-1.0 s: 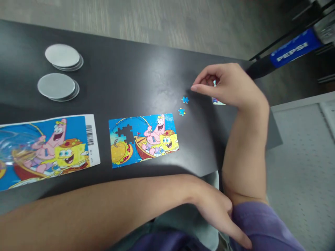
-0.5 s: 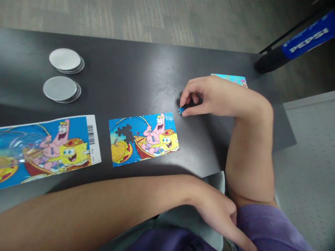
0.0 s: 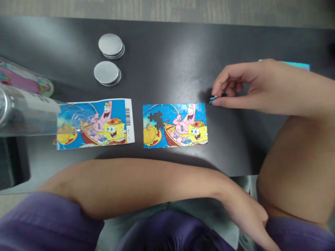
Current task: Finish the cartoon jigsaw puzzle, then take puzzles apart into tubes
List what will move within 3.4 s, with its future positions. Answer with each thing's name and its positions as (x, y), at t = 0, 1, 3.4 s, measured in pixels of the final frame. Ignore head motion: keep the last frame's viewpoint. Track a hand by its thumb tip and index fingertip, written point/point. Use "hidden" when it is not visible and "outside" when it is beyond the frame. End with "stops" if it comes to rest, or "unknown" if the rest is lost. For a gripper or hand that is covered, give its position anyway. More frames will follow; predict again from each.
blue and yellow jigsaw piece: (213, 100) (188, 108) (156, 120)
right hand: (211, 103)/(214, 99) (187, 116)/(185, 108) (158, 125)/(149, 121)

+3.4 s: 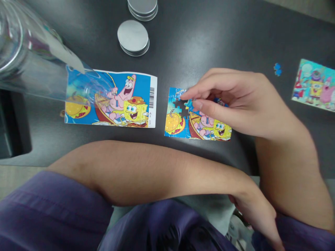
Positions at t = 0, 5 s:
blue and yellow jigsaw piece: (188, 106) (183, 115)
right hand: (189, 113)/(182, 106) (285, 53)/(283, 52)

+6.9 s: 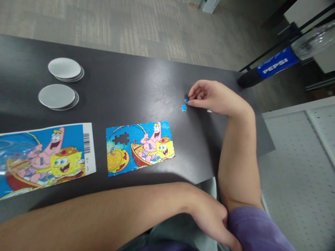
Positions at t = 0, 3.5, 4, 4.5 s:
blue jigsaw piece: (186, 100) (124, 138) stops
right hand: (186, 106)/(190, 100) (174, 111)/(179, 105) (125, 148)/(122, 143) (130, 134)/(134, 128)

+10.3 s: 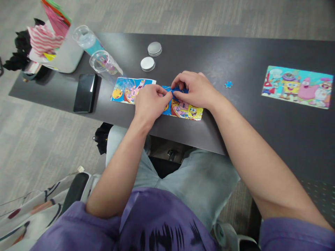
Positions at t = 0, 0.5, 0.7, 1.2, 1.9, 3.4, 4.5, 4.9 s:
blue jigsaw piece: (172, 91) (172, 92) (172, 92) (173, 93) (173, 92) (170, 89) (151, 95) (146, 91)
left hand: (168, 94)/(167, 99) (170, 96)/(168, 99) (171, 96)/(168, 99) (171, 98)/(168, 100) (171, 97)/(170, 99) (169, 93)/(168, 90) (149, 95)/(151, 91) (146, 90)/(146, 90)
right hand: (175, 94)/(172, 91) (174, 94)/(171, 90) (174, 95)/(171, 90) (177, 96)/(171, 90) (177, 93)/(173, 91) (176, 93)/(172, 89) (171, 99)/(172, 90) (170, 101)/(172, 89)

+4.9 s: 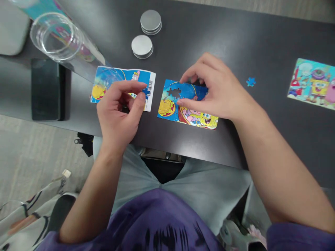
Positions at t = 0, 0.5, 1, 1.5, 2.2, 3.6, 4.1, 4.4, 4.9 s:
blue jigsaw piece: (146, 91) (150, 95) (167, 80) (209, 53) (216, 45) (178, 87) (174, 88) (176, 86) (178, 88)
left hand: (146, 90)/(144, 89) (147, 93)/(151, 90) (164, 76)/(172, 65) (206, 55)/(209, 48) (218, 60)/(210, 47) (179, 45)/(198, 39) (175, 40)/(199, 35) (179, 48)/(200, 40) (175, 51)/(201, 43)
right hand: (176, 104)/(179, 87) (174, 102)/(175, 86) (193, 66)/(196, 70) (213, 40)/(210, 60) (219, 35)/(220, 57) (175, 90)/(180, 92) (169, 94)/(179, 92) (170, 91)/(180, 89) (174, 94)/(178, 88)

